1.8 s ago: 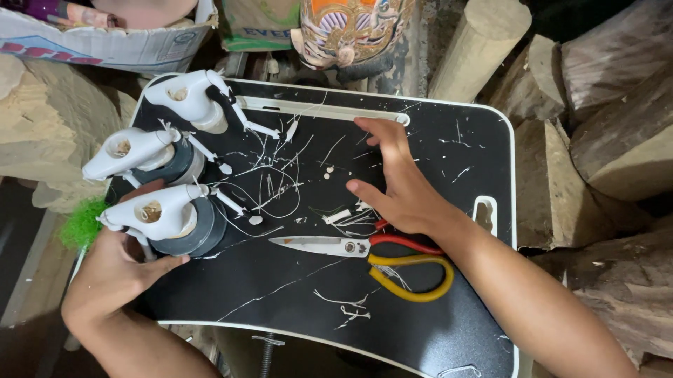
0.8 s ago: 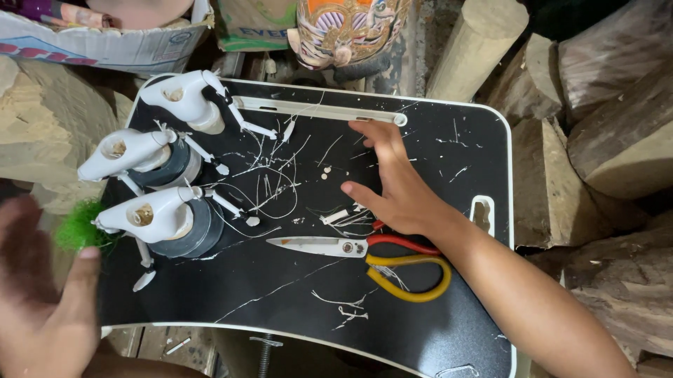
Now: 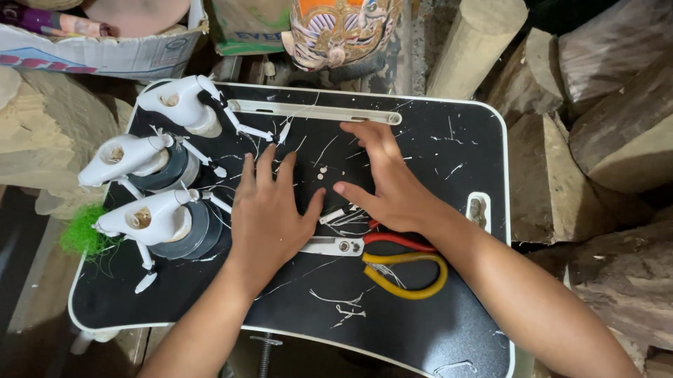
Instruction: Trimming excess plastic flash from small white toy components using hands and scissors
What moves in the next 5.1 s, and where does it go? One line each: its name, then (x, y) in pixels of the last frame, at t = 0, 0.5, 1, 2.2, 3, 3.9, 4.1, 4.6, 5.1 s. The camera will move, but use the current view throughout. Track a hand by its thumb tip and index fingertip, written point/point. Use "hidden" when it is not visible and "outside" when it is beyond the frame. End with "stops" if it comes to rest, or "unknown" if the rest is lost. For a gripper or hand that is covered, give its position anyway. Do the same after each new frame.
pile of thin white offcuts: (347, 222) (347, 222) (347, 222) (341, 179) (352, 171) (345, 180) stops
left hand: (319, 192)/(291, 156) (344, 209)/(318, 162) (341, 202)/(302, 162) (335, 174)/(319, 127) (353, 166)/(328, 130) (346, 181)/(349, 146) (325, 179)/(335, 139) (324, 186)/(335, 143) (314, 182)/(335, 149)
right hand: (336, 186)/(342, 124) (335, 184)/(339, 126) (336, 182)/(340, 125) (337, 175)/(343, 120) (343, 173)/(349, 120) (363, 157)/(394, 114) (356, 169)/(374, 130) (349, 188)/(352, 153) (362, 166)/(407, 110)

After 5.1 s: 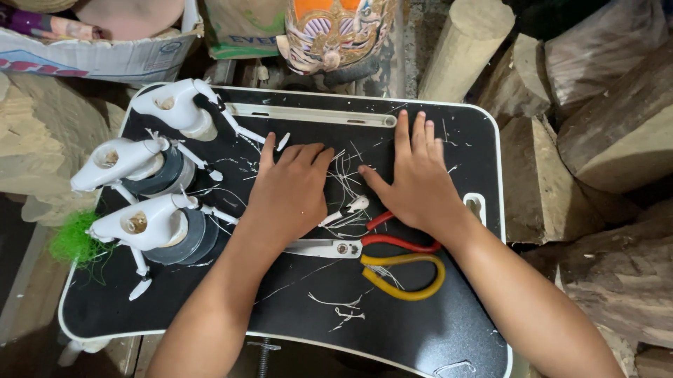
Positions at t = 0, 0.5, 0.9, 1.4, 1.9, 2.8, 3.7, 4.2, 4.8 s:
small white jointed puppet arm: (345, 211) (345, 211) (345, 211) (345, 211) (345, 211) (344, 216) (348, 211) (346, 210) (329, 200)
left hand: (311, 185)/(332, 152) (308, 187)/(331, 152) (309, 188)/(332, 153) (311, 189)/(332, 154) (303, 189)/(330, 148) (306, 187)/(328, 156) (337, 219)/(334, 216) (332, 216)/(332, 214) (315, 200)/(315, 206)
right hand: (359, 168)/(402, 112) (346, 182)/(398, 117) (360, 150)/(399, 95) (369, 166)/(404, 131) (328, 212)/(361, 160) (354, 220)/(355, 214) (357, 218)/(362, 208) (357, 216)/(359, 210) (358, 213)/(357, 206)

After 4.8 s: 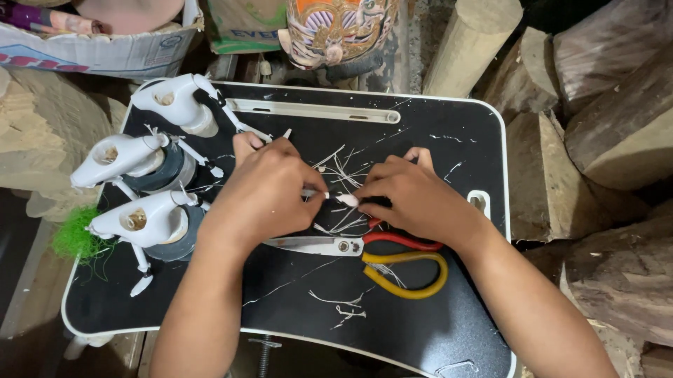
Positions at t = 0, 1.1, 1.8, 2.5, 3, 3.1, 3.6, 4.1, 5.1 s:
small white jointed puppet arm: (332, 196) (342, 118) (335, 132) stops
left hand: (318, 197)/(317, 202) (327, 125)/(330, 133) (305, 127)/(320, 114) (302, 199)/(301, 203) (300, 196)/(294, 203) (279, 183)/(276, 189) (232, 157)/(232, 151) (246, 176)/(253, 167) (286, 189)/(268, 190)
right hand: (361, 210)/(360, 203) (359, 204)/(363, 197) (334, 213)/(331, 165) (343, 196)/(334, 175) (334, 205)/(325, 178) (328, 211)/(321, 176) (318, 223)/(316, 199) (324, 220)/(309, 178) (330, 218)/(315, 176)

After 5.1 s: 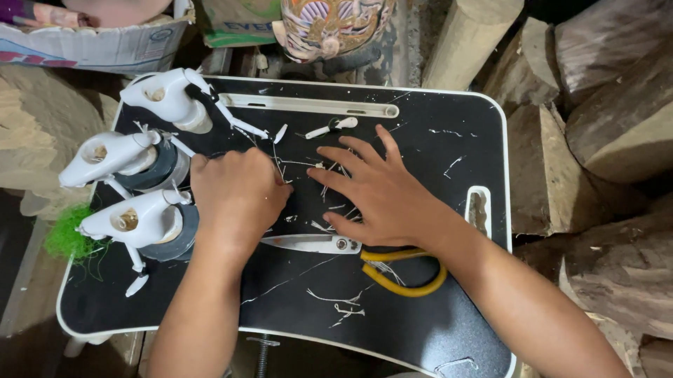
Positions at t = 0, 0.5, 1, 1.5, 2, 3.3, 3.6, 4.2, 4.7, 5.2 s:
pile of thin white offcuts: (326, 183) (326, 183) (326, 183) (326, 183) (326, 183) (326, 183) (326, 183) (326, 183) (346, 191) (341, 187)
left hand: (282, 186)/(264, 187) (276, 191)/(264, 186) (237, 171)/(253, 164) (245, 178)/(254, 184) (248, 173)/(276, 169) (244, 171)/(260, 158) (266, 168)/(270, 157) (309, 175)/(313, 159) (318, 183)/(311, 173) (332, 232)/(305, 187)
right hand: (327, 216)/(311, 173) (327, 217)/(311, 174) (325, 221)/(310, 174) (323, 222)/(312, 173) (318, 224)/(306, 175) (332, 200)/(333, 178) (323, 210)/(308, 166) (382, 185)/(378, 171) (340, 217)/(346, 178) (344, 212)/(351, 182)

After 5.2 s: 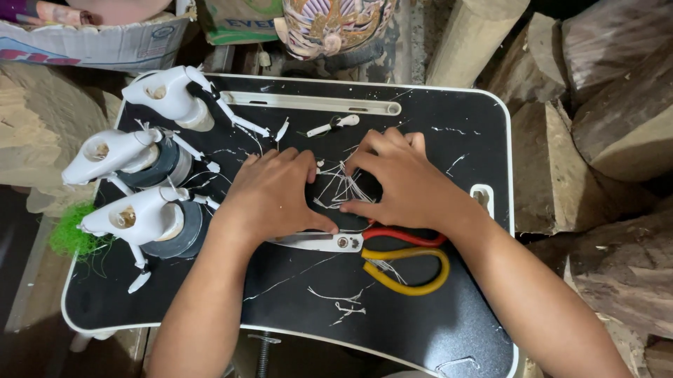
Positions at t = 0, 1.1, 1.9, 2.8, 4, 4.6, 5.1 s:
scissors with red and yellow handles: (359, 243) (365, 245) (419, 144) (427, 144) stops
left hand: (334, 231)/(308, 186) (326, 171)/(303, 164) (345, 247)/(327, 194) (322, 185)/(332, 173) (312, 184)/(325, 172) (309, 174)/(330, 165) (310, 169)/(332, 158)
right hand: (346, 210)/(354, 180) (355, 260)/(363, 237) (401, 154)/(404, 125) (403, 144)/(417, 111) (352, 279)/(312, 275) (372, 276)/(402, 275) (353, 274)/(370, 268)

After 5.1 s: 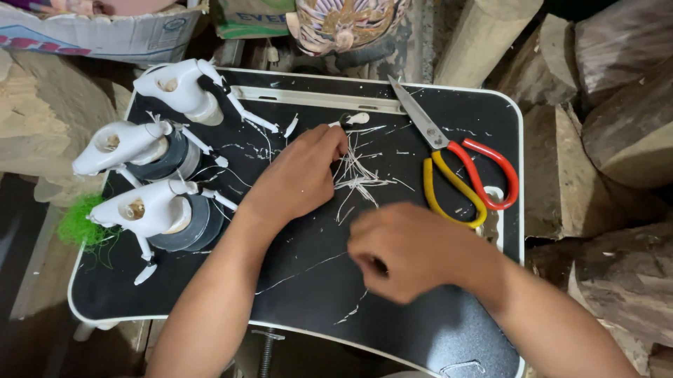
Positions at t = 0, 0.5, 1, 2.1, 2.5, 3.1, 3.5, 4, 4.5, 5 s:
pile of thin white offcuts: (357, 175) (348, 164) (353, 162) (356, 170) (346, 173) (346, 173) (346, 173) (340, 181) (337, 174) (342, 179)
left hand: (319, 165)/(341, 154) (318, 163)/(342, 142) (328, 179)/(330, 156) (326, 186)/(334, 143) (301, 172)/(311, 139) (309, 187)/(318, 159) (307, 193)/(310, 169) (325, 191)/(325, 173) (320, 193)/(318, 174) (322, 185)/(320, 169)
right hand: (361, 272)/(378, 267) (358, 201)/(358, 194) (383, 169)/(365, 140) (385, 191)/(383, 194) (388, 164)/(371, 146) (377, 179)/(361, 147) (358, 198)/(354, 145) (345, 192)/(335, 174) (352, 183)/(336, 162) (336, 192)/(330, 172)

